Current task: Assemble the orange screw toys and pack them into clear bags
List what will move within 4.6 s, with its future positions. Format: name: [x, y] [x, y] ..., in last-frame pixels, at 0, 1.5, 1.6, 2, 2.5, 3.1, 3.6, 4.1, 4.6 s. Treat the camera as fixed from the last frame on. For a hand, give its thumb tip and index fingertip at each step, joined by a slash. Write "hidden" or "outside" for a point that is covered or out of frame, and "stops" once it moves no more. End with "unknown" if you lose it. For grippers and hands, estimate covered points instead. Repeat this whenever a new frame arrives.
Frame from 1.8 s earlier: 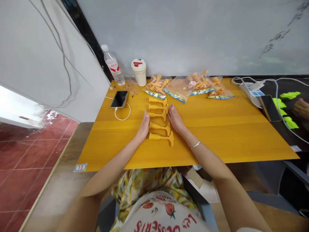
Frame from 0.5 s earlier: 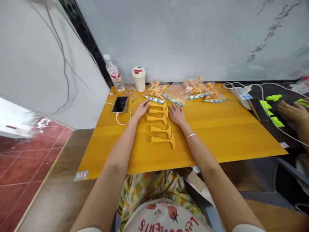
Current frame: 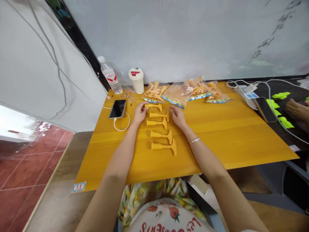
orange T-handle corkscrew: [158, 106] [164, 115] [164, 115] [161, 114] [179, 105] [188, 115] stops
orange corkscrew cap: [149, 106] [152, 116] [151, 116] [150, 114] [145, 113] [141, 112] stops
left hand: [148, 108]/[149, 104] [148, 108]/[148, 118] [148, 109]/[148, 118] [145, 107]/[146, 116] unknown
right hand: [172, 110]/[168, 106] [166, 119]/[165, 122] [166, 120]/[165, 123] [165, 119]/[160, 119] [178, 108]/[178, 103] [189, 114]/[192, 113] [186, 112]/[189, 111] [173, 111]/[170, 111] [167, 120]/[167, 120]

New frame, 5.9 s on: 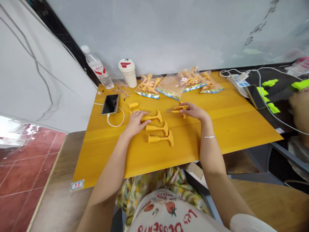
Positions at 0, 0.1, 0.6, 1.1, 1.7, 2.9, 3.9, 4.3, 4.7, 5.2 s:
orange T-handle corkscrew: [157, 117] [156, 117] [159, 112] [157, 117] [191, 117] [184, 123] stops
orange T-handle corkscrew: [163, 129] [163, 129] [163, 129] [163, 129] [163, 129] [166, 126] [163, 135] [186, 131] [181, 131] [182, 131]
orange corkscrew cap: [146, 119] [145, 118] [146, 114] [142, 118] [137, 116] stops
orange corkscrew cap: [151, 128] [151, 128] [151, 128] [151, 128] [151, 128] [149, 127] [147, 130] [141, 123] stops
left hand: [150, 121]/[149, 114] [148, 121]/[148, 115] [147, 117]/[148, 113] [139, 109]/[141, 116] [138, 116]/[134, 114] [153, 127]/[153, 125] [145, 120]/[142, 129] [143, 121]/[139, 121] [142, 125]/[140, 122] [154, 142]/[156, 137]
right hand: [180, 111]/[179, 106] [180, 112]/[180, 107] [179, 101]/[179, 101] [159, 118]/[155, 120] [187, 119]/[189, 115] [164, 128]/[162, 123] [161, 139]/[159, 131] [183, 133]/[188, 127] [181, 132]/[186, 124] [184, 133]/[187, 125]

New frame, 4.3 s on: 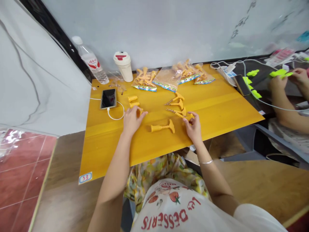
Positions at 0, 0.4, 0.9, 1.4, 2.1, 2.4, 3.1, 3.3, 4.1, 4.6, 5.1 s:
orange T-handle corkscrew: [168, 126] [168, 126] [168, 126] [176, 137] [180, 128] [179, 130] [181, 132] [181, 132] [179, 143] [180, 141] [171, 147]
orange corkscrew cap: [156, 128] [156, 128] [156, 127] [157, 140] [144, 124] [143, 125] [145, 129] [145, 129] [147, 135] [151, 143] [153, 146]
left hand: [145, 112]/[141, 112] [144, 116]/[142, 113] [158, 131]/[159, 127] [158, 134]/[157, 137] [143, 127]/[143, 120] [143, 128]/[141, 121] [142, 127]/[139, 121] [141, 126]/[138, 121] [147, 139]/[146, 132] [149, 146]/[150, 139] [151, 148]/[152, 143]
right hand: [184, 119]/[187, 114] [181, 119]/[185, 112] [184, 120]/[186, 113] [180, 138]/[177, 134] [183, 128]/[185, 121] [185, 127]/[187, 119] [188, 120]/[184, 117] [191, 116]/[188, 112] [180, 149]/[177, 145] [181, 143]/[178, 141] [174, 141]/[167, 131]

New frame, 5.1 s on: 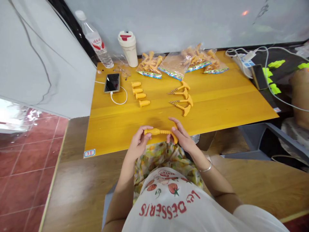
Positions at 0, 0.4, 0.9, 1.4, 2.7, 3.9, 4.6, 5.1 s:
orange T-handle corkscrew: [184, 110] [184, 110] [184, 110] [184, 110] [182, 113] [181, 118] [169, 127] [171, 123]
orange corkscrew cap: [144, 103] [144, 103] [144, 103] [144, 103] [146, 103] [149, 118] [150, 124] [152, 125]
left hand: [150, 133]/[152, 129] [152, 134]/[153, 131] [149, 131]/[150, 130] [148, 134]/[147, 130] [145, 108]/[147, 100] [151, 121]/[154, 114] [156, 127]/[158, 122] [157, 129]/[159, 122]
right hand: [173, 128]/[168, 118] [169, 137]/[165, 130] [165, 140]/[166, 124] [174, 134]/[166, 119] [179, 122]/[178, 115] [190, 110]/[180, 116] [170, 143]/[164, 117] [180, 112]/[169, 117]

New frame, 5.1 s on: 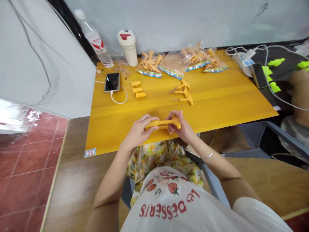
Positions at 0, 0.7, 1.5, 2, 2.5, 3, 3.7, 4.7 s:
orange T-handle corkscrew: [187, 99] [187, 99] [187, 99] [187, 99] [187, 99] [187, 100] [183, 107] [177, 111]
orange T-handle corkscrew: [171, 122] [168, 122] [171, 123] [170, 122] [162, 114] stops
orange corkscrew cap: [141, 95] [141, 95] [141, 95] [141, 95] [141, 95] [141, 95] [144, 102] [146, 107]
orange corkscrew cap: [152, 124] [150, 125] [153, 128] [153, 129] [148, 116] stops
left hand: [157, 127]/[159, 121] [156, 128]/[157, 122] [159, 131]/[160, 125] [159, 131]/[160, 125] [153, 118]/[153, 114] [147, 119]/[145, 110] [144, 104]/[144, 100] [147, 110]/[148, 105]
right hand: [180, 110]/[169, 116] [178, 120]/[169, 109] [173, 115]/[177, 136] [172, 121]/[169, 125] [174, 107]/[171, 116] [187, 104]/[187, 97] [184, 115]/[183, 113] [185, 112]/[180, 115]

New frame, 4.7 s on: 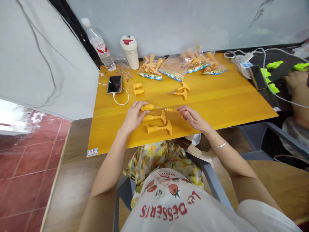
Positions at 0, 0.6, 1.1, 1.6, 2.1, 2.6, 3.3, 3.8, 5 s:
orange T-handle corkscrew: [182, 94] [182, 94] [182, 94] [182, 94] [182, 94] [182, 94] [182, 93] [178, 104] [164, 112]
orange T-handle corkscrew: [177, 111] [172, 116] [170, 118] [169, 118] [169, 120] [169, 116] [156, 109] stops
orange corkscrew cap: [139, 92] [139, 92] [139, 92] [139, 92] [139, 92] [139, 92] [139, 92] [144, 95] [147, 110]
orange corkscrew cap: [147, 108] [153, 113] [152, 116] [148, 118] [151, 119] [150, 118] [143, 112] [144, 114] [144, 114]
left hand: [148, 111]/[149, 106] [156, 116]/[156, 111] [155, 119]/[157, 114] [152, 121]/[153, 116] [156, 122]/[156, 117] [155, 121]/[154, 115] [146, 111]/[145, 108] [143, 99]/[143, 94] [147, 109]/[148, 108]
right hand: [185, 112]/[180, 115] [172, 129]/[169, 112] [167, 127]/[168, 119] [166, 129]/[166, 116] [173, 108]/[167, 111] [171, 108]/[171, 127] [183, 96]/[182, 91] [180, 105]/[178, 103] [163, 121]/[158, 113]

